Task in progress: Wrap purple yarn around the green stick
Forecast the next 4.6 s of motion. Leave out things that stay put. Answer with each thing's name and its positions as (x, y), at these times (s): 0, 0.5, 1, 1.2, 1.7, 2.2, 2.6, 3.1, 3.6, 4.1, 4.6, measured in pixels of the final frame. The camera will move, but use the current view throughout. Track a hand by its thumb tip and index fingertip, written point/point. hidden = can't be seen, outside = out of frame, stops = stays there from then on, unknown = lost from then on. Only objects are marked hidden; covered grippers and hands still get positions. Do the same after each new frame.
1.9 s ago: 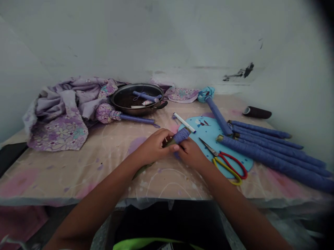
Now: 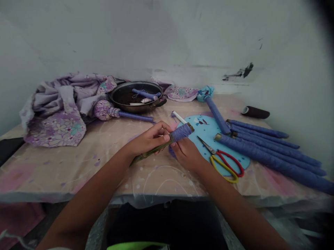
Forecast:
green stick partly wrapped in purple yarn: (163, 143) (158, 139) (159, 139) (159, 138) (160, 139) (160, 137) (157, 140) (156, 146) stops
left hand: (170, 139)/(170, 134) (167, 144)/(166, 130) (167, 141)/(168, 125) (168, 140)/(168, 125) (167, 136)/(170, 126) (170, 139)/(164, 130) (169, 136)/(167, 134) (166, 132)/(170, 127) (170, 141)/(167, 136) (171, 143)/(168, 137) (170, 144)/(166, 139)

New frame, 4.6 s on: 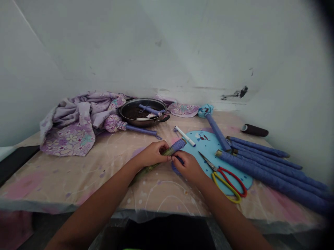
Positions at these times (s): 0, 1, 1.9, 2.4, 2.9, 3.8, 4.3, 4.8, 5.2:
green stick partly wrapped in purple yarn: (159, 159) (158, 163) (161, 158) (162, 157) (162, 156) (164, 152) (162, 151) (159, 154) (155, 154)
left hand: (173, 159)/(169, 153) (169, 152)/(174, 150) (173, 154)/(176, 147) (172, 150)/(174, 143) (169, 163)/(174, 150) (170, 155)/(173, 141) (173, 153)/(169, 150) (169, 155)/(170, 152) (168, 153)/(171, 137)
right hand: (174, 159)/(171, 160) (174, 158)/(171, 158) (171, 160)/(169, 158) (174, 158)/(169, 160) (173, 158)/(168, 159) (174, 157)/(169, 156) (173, 156)/(180, 141) (172, 157)/(185, 137) (171, 160)/(181, 138)

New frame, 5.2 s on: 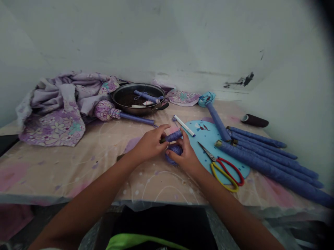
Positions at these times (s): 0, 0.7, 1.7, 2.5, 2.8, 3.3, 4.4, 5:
green stick partly wrapped in purple yarn: (152, 144) (151, 145) (151, 144) (156, 145) (156, 140) (156, 142) (159, 149) (160, 144)
left hand: (167, 143)/(170, 127) (169, 143)/(165, 139) (169, 141)/(171, 138) (170, 146)/(168, 135) (166, 141)/(166, 134) (166, 137)/(167, 132) (171, 151)/(173, 137) (170, 144)/(172, 137)
right hand: (169, 151)/(181, 128) (170, 150)/(180, 128) (170, 151)/(182, 127) (169, 151)/(189, 127) (169, 149)/(172, 134) (168, 150)/(164, 152) (176, 144)/(171, 142) (176, 144)/(172, 145)

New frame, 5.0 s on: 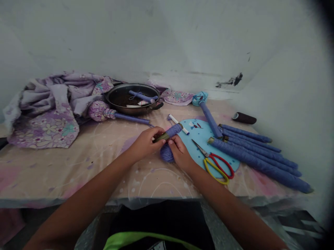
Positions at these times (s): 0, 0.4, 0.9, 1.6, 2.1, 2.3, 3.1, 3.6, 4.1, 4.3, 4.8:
left hand: (164, 141)/(166, 135) (165, 142)/(170, 134) (165, 144)/(171, 135) (164, 137)/(169, 131) (166, 140)/(167, 135) (164, 138)/(165, 137) (165, 137)/(164, 139) (166, 138)/(161, 144) (166, 136)/(164, 139) (168, 136)/(165, 138) (168, 146)/(165, 135)

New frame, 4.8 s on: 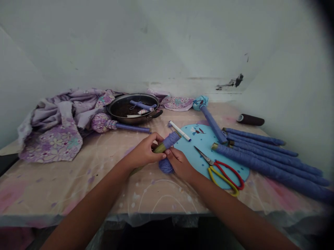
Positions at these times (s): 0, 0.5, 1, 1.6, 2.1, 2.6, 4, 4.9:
green stick partly wrapped in purple yarn: (155, 151) (148, 158) (153, 159) (149, 157) (151, 162) (152, 162) (151, 159) (149, 161)
left hand: (167, 157)/(164, 145) (153, 141)/(156, 139) (166, 146)/(167, 137) (164, 150)/(157, 143) (163, 146)/(163, 153) (166, 148)/(164, 148) (162, 143)/(163, 140) (165, 153)/(163, 141)
right hand: (167, 152)/(162, 158) (166, 154)/(160, 158) (161, 156)/(161, 158) (168, 152)/(165, 158) (166, 152)/(163, 157) (166, 151)/(165, 156) (165, 156)/(163, 156) (166, 153)/(163, 157)

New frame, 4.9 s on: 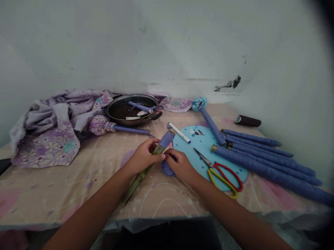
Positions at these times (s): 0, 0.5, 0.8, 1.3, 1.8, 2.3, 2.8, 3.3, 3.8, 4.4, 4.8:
left hand: (166, 157)/(163, 144) (162, 148)/(158, 133) (161, 146)/(162, 138) (166, 156)/(164, 146) (160, 145)/(162, 140) (162, 145)/(162, 148) (160, 149)/(159, 148) (165, 153)/(163, 158) (164, 152)/(164, 157) (165, 159)/(162, 160) (166, 156)/(163, 158)
right hand: (166, 156)/(163, 160) (166, 158)/(163, 162) (166, 157)/(163, 162) (165, 158)/(163, 162) (165, 157)/(163, 161) (166, 158)/(161, 163) (168, 156)/(164, 149) (169, 155)/(179, 135) (165, 162)/(171, 138) (165, 161)/(171, 139) (164, 166)/(173, 138)

